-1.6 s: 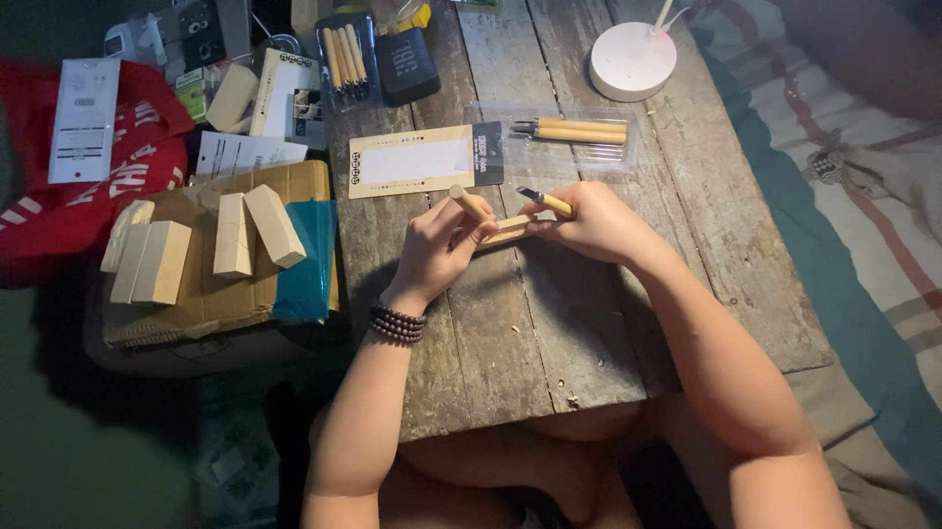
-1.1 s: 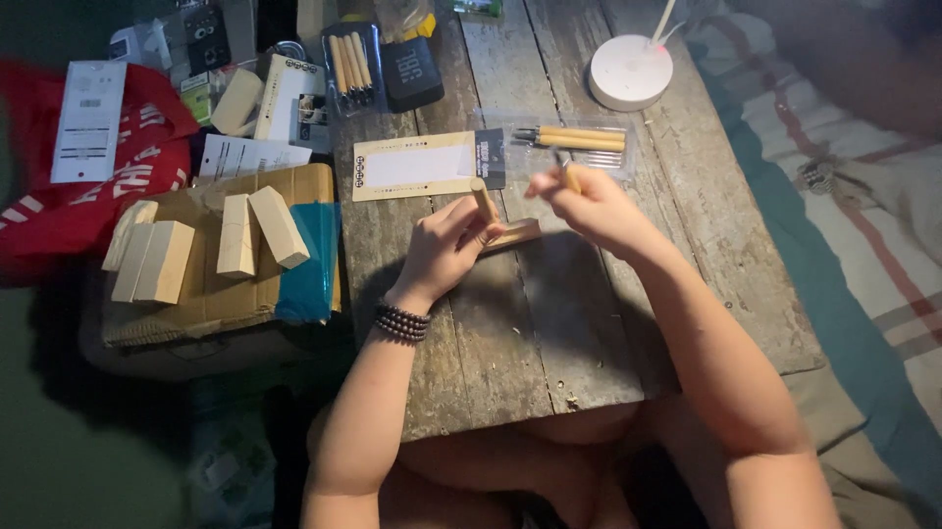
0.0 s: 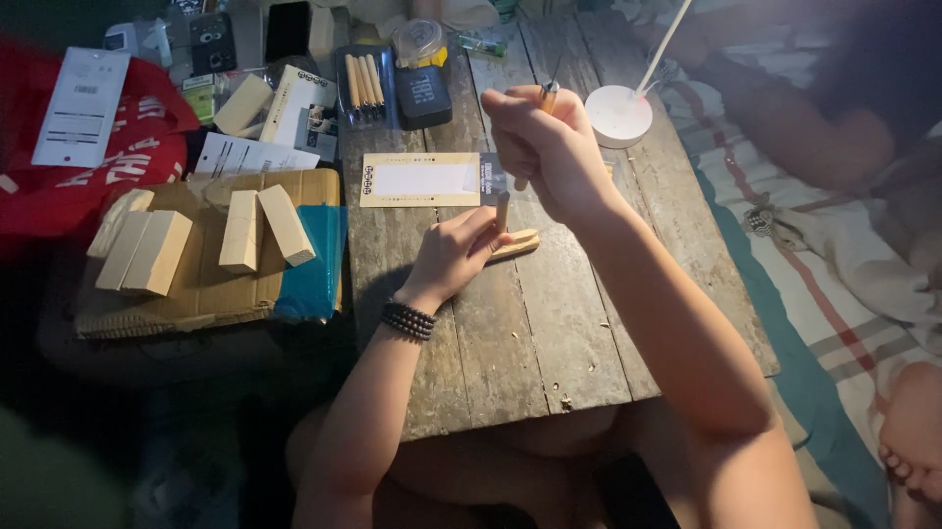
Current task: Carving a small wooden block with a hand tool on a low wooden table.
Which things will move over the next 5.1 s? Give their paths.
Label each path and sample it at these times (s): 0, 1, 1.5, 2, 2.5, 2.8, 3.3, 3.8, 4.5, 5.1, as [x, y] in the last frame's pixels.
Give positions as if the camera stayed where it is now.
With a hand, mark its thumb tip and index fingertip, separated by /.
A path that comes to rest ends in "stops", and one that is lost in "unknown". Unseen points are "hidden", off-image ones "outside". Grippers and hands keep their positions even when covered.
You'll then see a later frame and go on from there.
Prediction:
wooden-handled chisel: [502, 215] [504, 214] [504, 218] [499, 217] [500, 214] [498, 210] [501, 214] [501, 201] [493, 204] [485, 204]
wooden-handled carving knife: [545, 106] [574, 84] [507, 140] [505, 123] [498, 117] [506, 114] [477, 119] [501, 90] [549, 86] [567, 221]
right hand: [486, 100]/[532, 143] [520, 54]/[565, 120] [453, 147]/[496, 181] [448, 121]/[471, 170] [444, 112]/[476, 170] [449, 107]/[476, 151] [433, 115]/[470, 156] [457, 100]/[493, 147] [496, 85]/[520, 133] [548, 246]/[535, 218]

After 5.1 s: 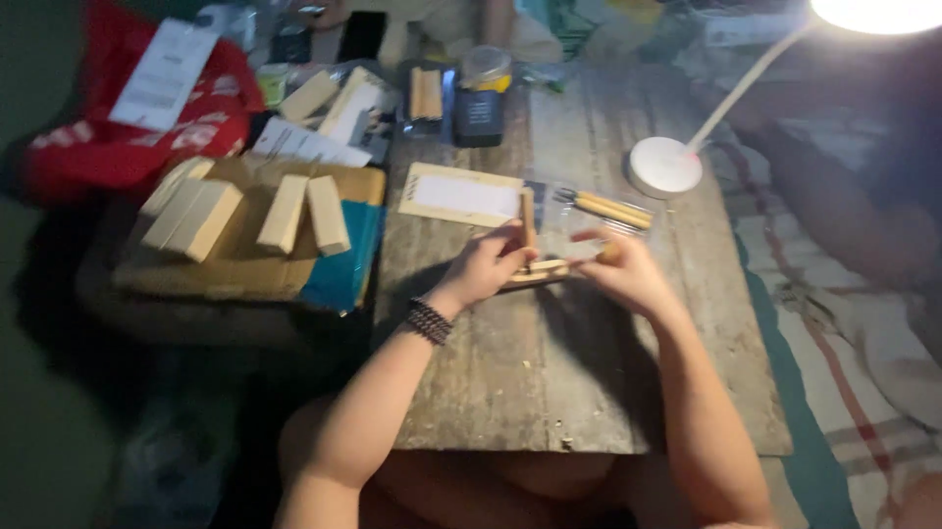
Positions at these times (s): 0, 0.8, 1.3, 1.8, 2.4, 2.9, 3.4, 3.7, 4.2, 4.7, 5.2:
wooden-handled chisel: [528, 225] [534, 250] [530, 241] [529, 235] [529, 239] [531, 234] [532, 236] [534, 236] [533, 240] [534, 239] [533, 231]
wooden-handled carving knife: [605, 256] [585, 255] [584, 256] [584, 257] [585, 256] [594, 245] [594, 143] [612, 143] [578, 135] [582, 144] [589, 133]
left hand: [536, 249]/[530, 243] [543, 266]/[530, 264] [540, 257]/[523, 259] [540, 254]/[526, 251] [540, 253]/[524, 257] [542, 253]/[523, 255] [537, 255]/[524, 251] [540, 257]/[526, 251] [537, 259]/[529, 247] [537, 257]/[525, 252] [539, 250]/[526, 254]
right hand: [582, 277]/[574, 247] [563, 269]/[563, 258] [563, 269]/[564, 259] [562, 271]/[561, 258] [561, 270]/[561, 257] [569, 259]/[568, 249] [547, 132]/[542, 130] [556, 124]/[594, 173] [544, 107]/[566, 169] [557, 149]/[569, 104] [546, 94]/[555, 174]

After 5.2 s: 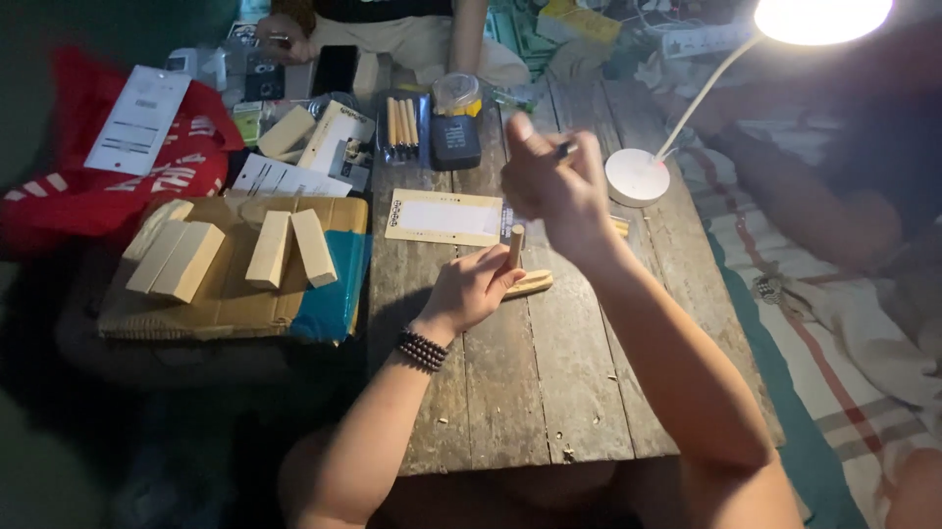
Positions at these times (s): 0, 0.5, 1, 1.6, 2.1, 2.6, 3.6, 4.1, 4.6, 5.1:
wooden-handled chisel: [515, 248] [514, 247] [514, 245] [512, 241] [505, 246] [510, 272] [504, 251] [513, 260] [508, 259] [503, 256]
wooden-handled carving knife: [559, 154] [533, 157] [545, 144] [562, 226] [570, 266] stops
left hand: [522, 267]/[510, 271] [522, 266]/[508, 271] [520, 269]/[510, 268] [520, 265]/[508, 270] [517, 272]/[503, 272] [526, 290]/[506, 291] [519, 266]/[509, 276] [526, 280]/[510, 286] [524, 279]/[513, 282] [519, 275]/[509, 279]
right hand: [515, 120]/[531, 195] [496, 127]/[514, 193] [498, 106]/[534, 165] [560, 148]/[570, 207] [536, 280]/[535, 275] stops

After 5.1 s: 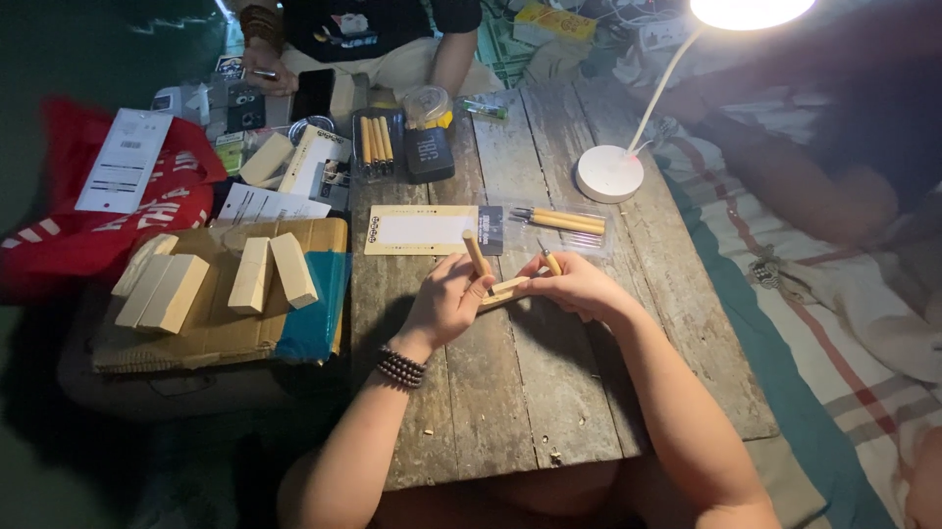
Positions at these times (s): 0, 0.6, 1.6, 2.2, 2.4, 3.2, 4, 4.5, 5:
right hand: [518, 286]/[519, 278] [517, 285]/[519, 278] [511, 308]/[515, 291] [518, 302]/[520, 288] [518, 301]/[520, 287] [516, 301]/[517, 286] [521, 298]/[521, 287] stops

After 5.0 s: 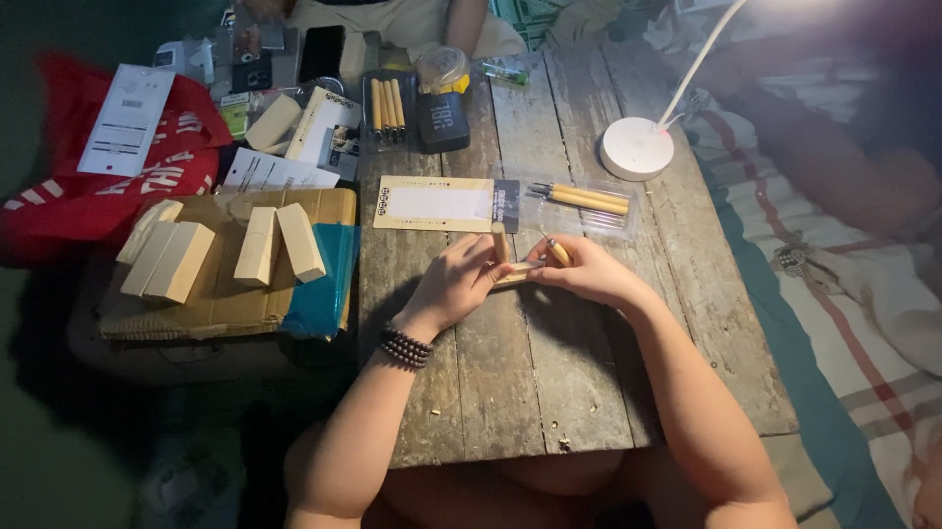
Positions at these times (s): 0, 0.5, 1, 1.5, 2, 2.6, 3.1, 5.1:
wooden-handled chisel: [500, 247] [530, 259] [505, 239] [497, 230] [494, 228] [501, 243] [512, 253] [509, 242]
wooden-handled carving knife: [559, 253] [558, 255] [560, 254] [559, 253] [559, 253] [557, 254] [556, 254] [523, 130]
left hand: [514, 267]/[496, 265] [528, 274]/[516, 272] [514, 262]/[499, 261] [513, 257]/[500, 257] [510, 256]/[502, 253] [514, 269]/[505, 264] [518, 270]/[511, 264] [512, 267]/[510, 251]
right hand: [534, 280]/[531, 267] [531, 279]/[533, 268] [531, 282]/[531, 270] [531, 281]/[531, 270] [530, 281]/[530, 269] [530, 281]/[531, 268] [531, 280]/[530, 268] [471, 121]/[501, 175]

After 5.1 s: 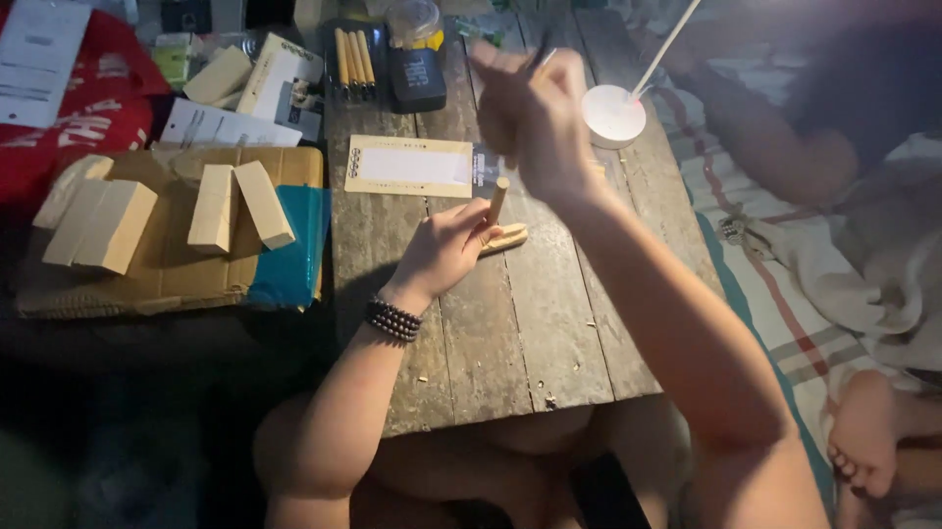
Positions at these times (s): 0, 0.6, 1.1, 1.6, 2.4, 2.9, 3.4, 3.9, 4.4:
wooden-handled chisel: [496, 203] [496, 209] [496, 214] [499, 205] [491, 194] [488, 197] [459, 180] [473, 189] [484, 195]
wooden-handled carving knife: [540, 71] [500, 106] [499, 115] [570, 61] [540, 213] [529, 233] [598, 203] [553, 225] [533, 242]
small partly carved wooden block: [502, 240] [508, 237] [507, 243] [504, 243] [497, 238] [499, 240] [488, 241] [490, 257] [497, 255]
left hand: [498, 230]/[497, 213] [502, 222]/[497, 221] [500, 227]/[496, 221] [498, 231]/[495, 219] [506, 222]/[493, 222] [502, 217]/[489, 225] [479, 202]/[471, 201] [487, 210]/[470, 170] [499, 218]/[488, 228]
right hand: [484, 58]/[513, 121] [455, 97]/[477, 155] [455, 111]/[494, 156] [533, 57]/[537, 116] [523, 233]/[516, 214] [510, 250]/[515, 233] [577, 184]/[569, 211] [527, 234]/[538, 230] [518, 264]/[523, 247]

